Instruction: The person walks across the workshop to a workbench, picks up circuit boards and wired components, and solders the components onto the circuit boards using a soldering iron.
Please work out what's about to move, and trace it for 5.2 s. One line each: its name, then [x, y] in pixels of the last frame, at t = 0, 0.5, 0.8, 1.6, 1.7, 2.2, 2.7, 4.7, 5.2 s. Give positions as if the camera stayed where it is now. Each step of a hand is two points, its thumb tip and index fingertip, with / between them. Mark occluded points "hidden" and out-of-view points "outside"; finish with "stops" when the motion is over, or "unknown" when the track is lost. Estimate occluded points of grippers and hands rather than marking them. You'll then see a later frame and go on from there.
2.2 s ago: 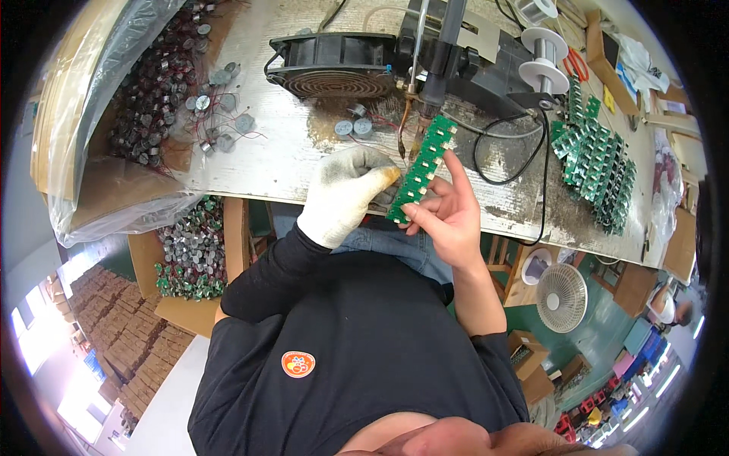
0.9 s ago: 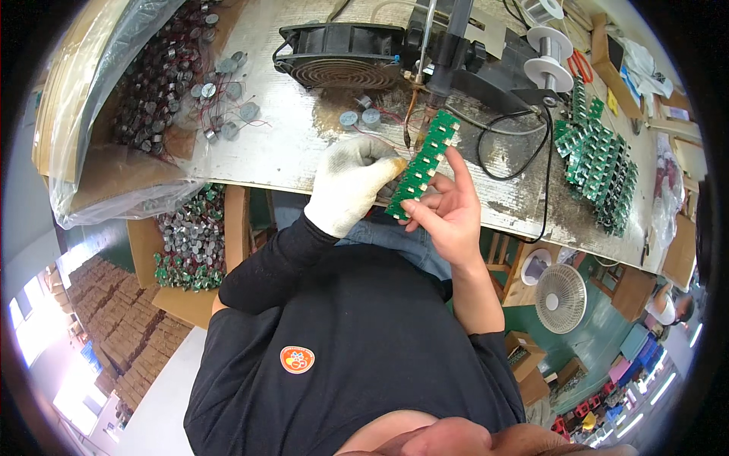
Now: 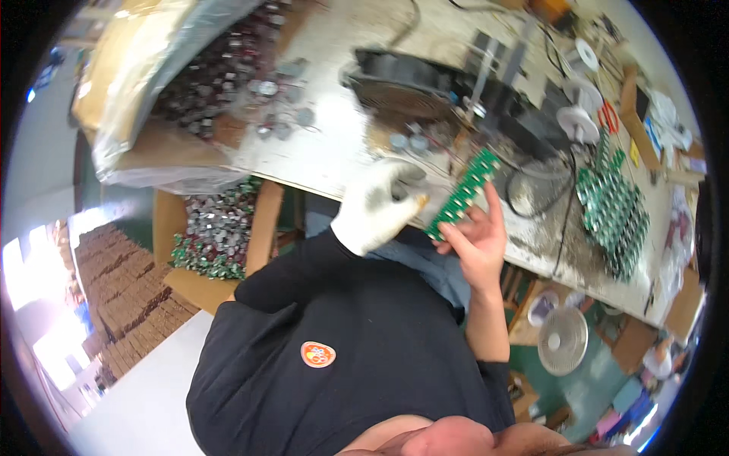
left hand: [422, 199]/[419, 179] [283, 116]/[279, 101] [299, 116]/[300, 107] [378, 158]/[380, 150] [390, 169]/[392, 163] [427, 197]/[424, 194] [432, 199]/[435, 200] [435, 190]/[438, 192] [433, 193]/[436, 196]
right hand: [446, 229]/[482, 181] [457, 210]/[482, 176] [458, 211]/[482, 177] [455, 214]/[478, 177] [454, 213]/[478, 177] [452, 221]/[477, 180] [450, 219]/[477, 177] unknown

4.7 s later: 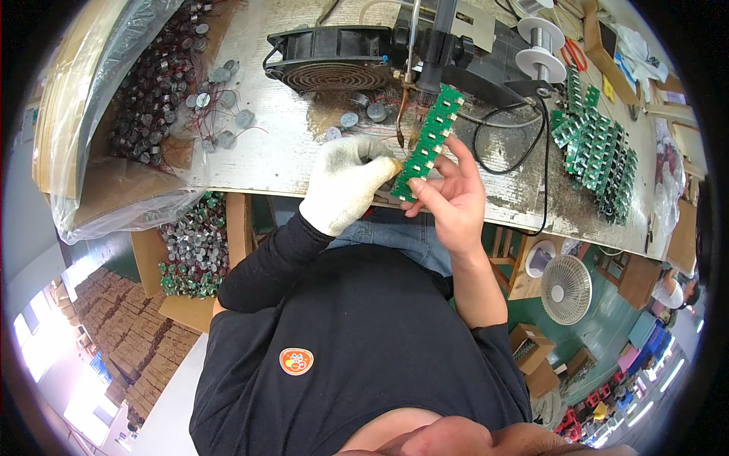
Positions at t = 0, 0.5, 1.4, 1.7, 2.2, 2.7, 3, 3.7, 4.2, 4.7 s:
green circuit board strip: hidden [428, 148] [429, 146] [425, 149] [442, 146] [437, 140] [436, 143] [439, 147] [432, 139] [436, 135]
round metal component with wires: [333, 135] [332, 135] [334, 134] [333, 133] [350, 137] stops
left hand: [391, 164]/[396, 164] [389, 167]/[395, 169] [394, 160]/[397, 165] [391, 161]/[394, 167] [324, 156]/[317, 138] [232, 95]/[236, 86] [227, 85]/[230, 78] [231, 116]/[238, 107] [375, 172]/[368, 165] [393, 170]/[391, 174]

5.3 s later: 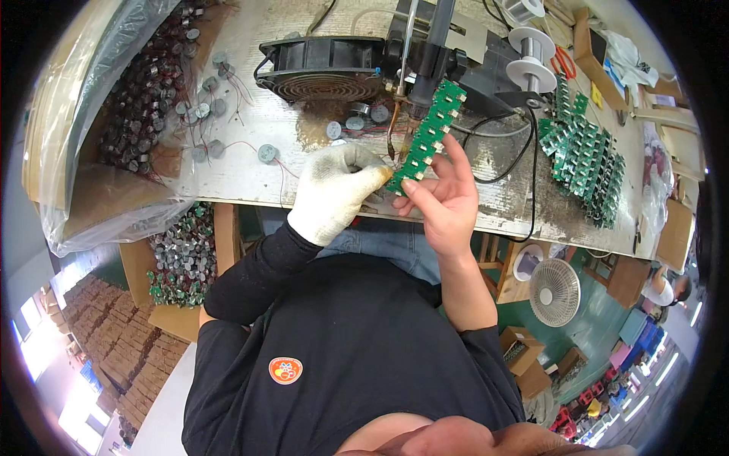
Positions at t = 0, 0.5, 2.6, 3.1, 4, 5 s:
round metal component with wires: [268, 154] [268, 154] hidden hidden [303, 158] [328, 161]
left hand: [382, 172]/[381, 174] [382, 172]/[383, 174] [250, 168]/[270, 151] [259, 159]/[258, 149] [347, 178]/[351, 171] [385, 174]/[382, 177]

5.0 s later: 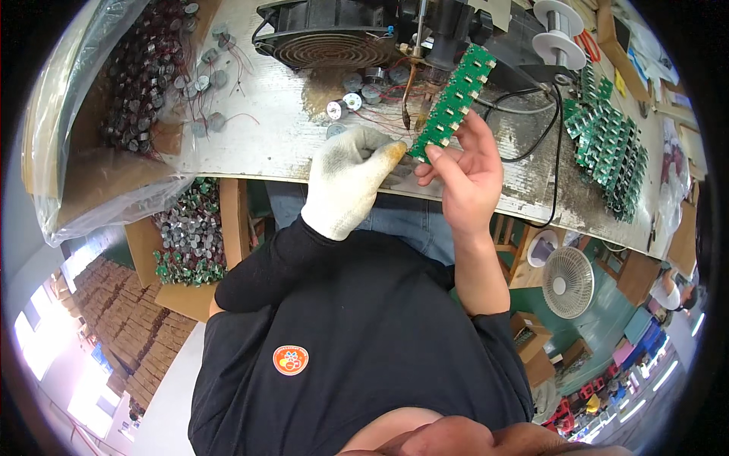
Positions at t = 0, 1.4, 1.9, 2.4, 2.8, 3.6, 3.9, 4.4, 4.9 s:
green circuit board strip: [452, 104] [454, 99] [450, 102] [452, 101] [450, 102] [450, 102] [451, 103] [444, 119] [506, 248]
left hand: [399, 147]/[395, 151] [392, 142]/[394, 148] [388, 147]/[392, 147] [392, 142]/[392, 147] [392, 143]/[393, 149] [392, 143]/[395, 150] [392, 144]/[394, 151] [387, 171]/[385, 167] [477, 230]/[502, 200]
right hand: [434, 150]/[456, 109] [433, 147]/[458, 101] [430, 149]/[451, 106] [430, 148]/[454, 103] [430, 148]/[452, 105] [430, 147]/[452, 107] [430, 150]/[453, 108] [430, 167]/[445, 125] [465, 289]/[496, 250]

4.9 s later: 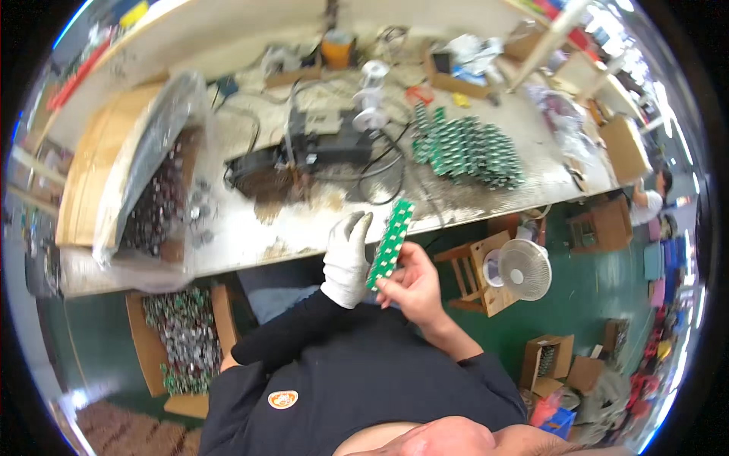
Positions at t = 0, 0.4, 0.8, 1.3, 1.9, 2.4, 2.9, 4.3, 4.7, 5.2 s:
green circuit board strip: [391, 244] [412, 227] [403, 207] [396, 179] [379, 172] [379, 173] [394, 176] [399, 177] [390, 172] [402, 175]
left hand: [376, 250]/[369, 218] [437, 247]/[440, 236] [428, 215]/[426, 204] [416, 185]/[415, 180] [402, 176]/[399, 170] [403, 175]/[404, 172] [416, 178]/[412, 174] [407, 183]/[405, 172] stops
right hand: [380, 283]/[388, 250] [460, 219]/[453, 216] [443, 194]/[438, 198] [435, 169]/[429, 173] [416, 163]/[415, 173] [418, 166]/[416, 173] [425, 170]/[418, 169] [419, 171]/[422, 165] [419, 169]/[417, 165] [419, 170]/[426, 159]

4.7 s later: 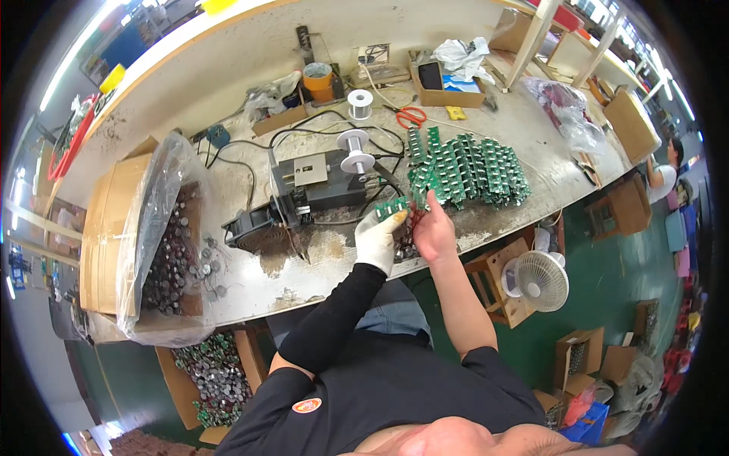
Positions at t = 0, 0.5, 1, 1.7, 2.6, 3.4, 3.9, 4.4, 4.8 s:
green circuit board strip: [392, 207] [404, 210] [404, 210] [402, 219] [406, 201] [339, 306] [206, 399] hidden hidden
left hand: [404, 214]/[402, 206] [405, 218]/[406, 208] [401, 220]/[406, 211] [411, 227]/[410, 217] [407, 226]/[409, 207] [348, 310]/[350, 296] [215, 396]/[213, 393] [235, 406]/[236, 398] [230, 293]/[222, 287]
right hand: [422, 200]/[420, 195] [422, 202]/[428, 189] [423, 205]/[427, 194] [417, 214]/[424, 203] [391, 213]/[411, 199] [368, 320]/[373, 310] [350, 309]/[353, 305] [359, 314]/[363, 313] [361, 315]/[377, 319]

